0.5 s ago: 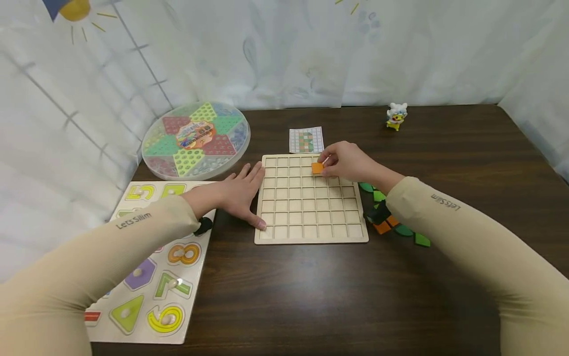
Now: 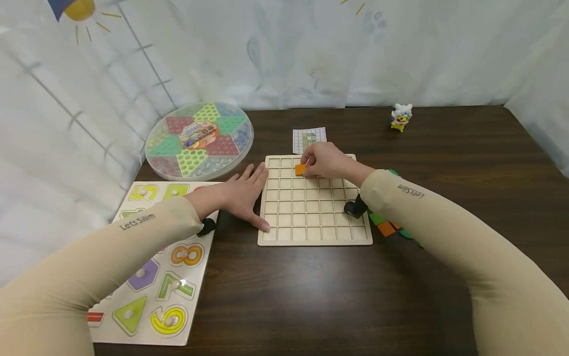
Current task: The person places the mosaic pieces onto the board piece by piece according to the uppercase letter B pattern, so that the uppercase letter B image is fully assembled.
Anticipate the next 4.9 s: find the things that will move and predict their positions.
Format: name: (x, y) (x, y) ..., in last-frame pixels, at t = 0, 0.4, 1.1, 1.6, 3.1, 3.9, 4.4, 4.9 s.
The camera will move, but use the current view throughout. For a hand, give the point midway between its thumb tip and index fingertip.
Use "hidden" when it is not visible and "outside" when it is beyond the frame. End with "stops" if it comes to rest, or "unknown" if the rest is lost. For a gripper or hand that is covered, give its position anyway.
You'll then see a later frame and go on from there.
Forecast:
light green square tile: (381, 184) (381, 184) (381, 184) (381, 184) (371, 174) (321, 168) (312, 172) (311, 172)
right hand: (295, 170) (292, 173) (298, 169) (352, 164) (368, 175) (316, 169) (306, 173) (305, 174)

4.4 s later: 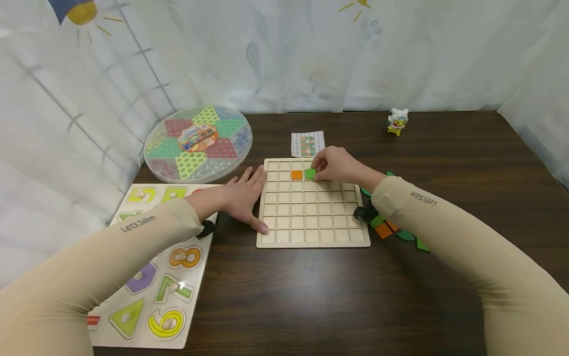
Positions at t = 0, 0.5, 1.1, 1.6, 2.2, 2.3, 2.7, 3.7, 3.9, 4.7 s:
dark green quarter-circle tile: (390, 174) (390, 174) (390, 174) (390, 174) (390, 174) (392, 178) (391, 177) (348, 165) (333, 167) (320, 174)
right hand: (305, 175) (303, 176) (302, 174) (311, 167) (374, 169) (382, 173) (384, 178) (342, 164) (327, 166) (314, 174)

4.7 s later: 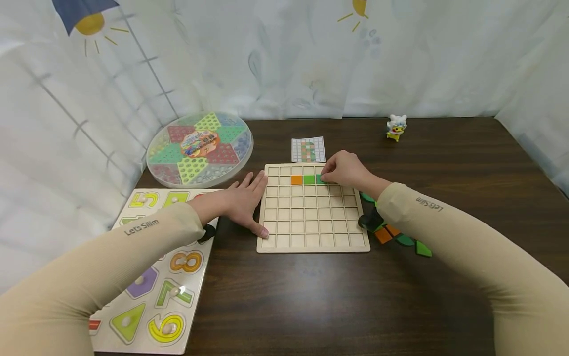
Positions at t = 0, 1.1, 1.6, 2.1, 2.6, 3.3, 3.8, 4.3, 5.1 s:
orange square tile: (409, 204) (409, 204) (409, 204) (409, 204) (409, 204) (408, 197) (395, 183) (339, 182) (322, 189)
right hand: (314, 179) (325, 173) (365, 173) (373, 185) (398, 197) (403, 199) (390, 186) (333, 184) (317, 191)

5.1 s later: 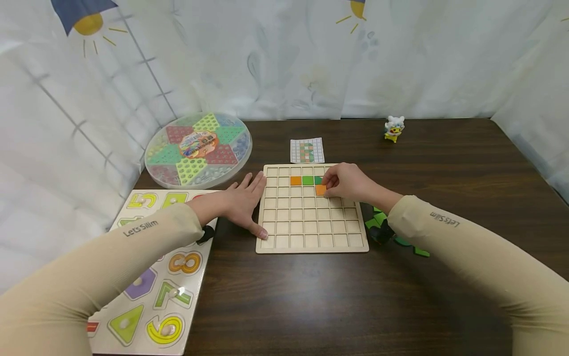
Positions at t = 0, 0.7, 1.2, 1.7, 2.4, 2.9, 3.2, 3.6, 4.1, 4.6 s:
dark green quarter-circle tile: hidden hidden hidden (364, 196) (366, 191) (356, 184) (344, 186) (347, 183) (335, 192) (324, 201)
right hand: (316, 192) (314, 191) (324, 184) (359, 196) (358, 194) (347, 184) (338, 186) (337, 183) (328, 186) (317, 199)

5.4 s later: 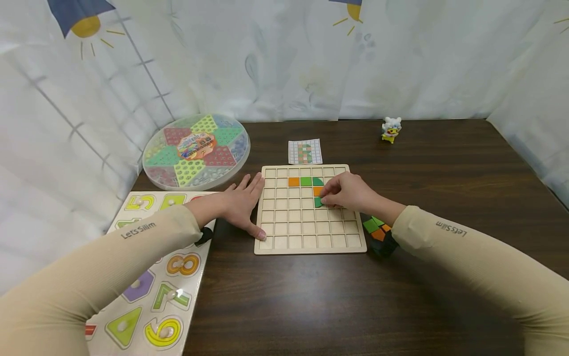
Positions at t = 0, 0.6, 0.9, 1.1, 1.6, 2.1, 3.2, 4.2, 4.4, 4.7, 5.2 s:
light green square tile: (378, 206) (378, 206) (378, 206) (378, 206) (378, 206) (376, 202) (345, 190) (308, 201) stops
right hand: (313, 201) (315, 204) (316, 201) (326, 195) (366, 195) (369, 203) (342, 192) (303, 205) stops

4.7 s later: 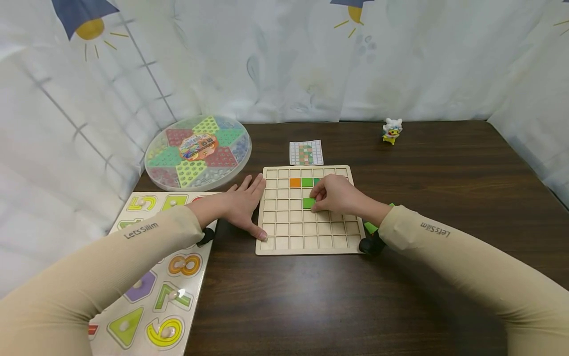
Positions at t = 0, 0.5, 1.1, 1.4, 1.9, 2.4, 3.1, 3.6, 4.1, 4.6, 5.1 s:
light green square tile: (392, 211) (392, 211) (392, 211) (392, 211) (392, 209) (387, 203) (371, 188) (329, 185) (305, 189) (297, 193) (295, 194)
right hand: (303, 207) (301, 205) (326, 191) (351, 189) (382, 206) (381, 204) (365, 190) (326, 186) (300, 190) (291, 195) (288, 196)

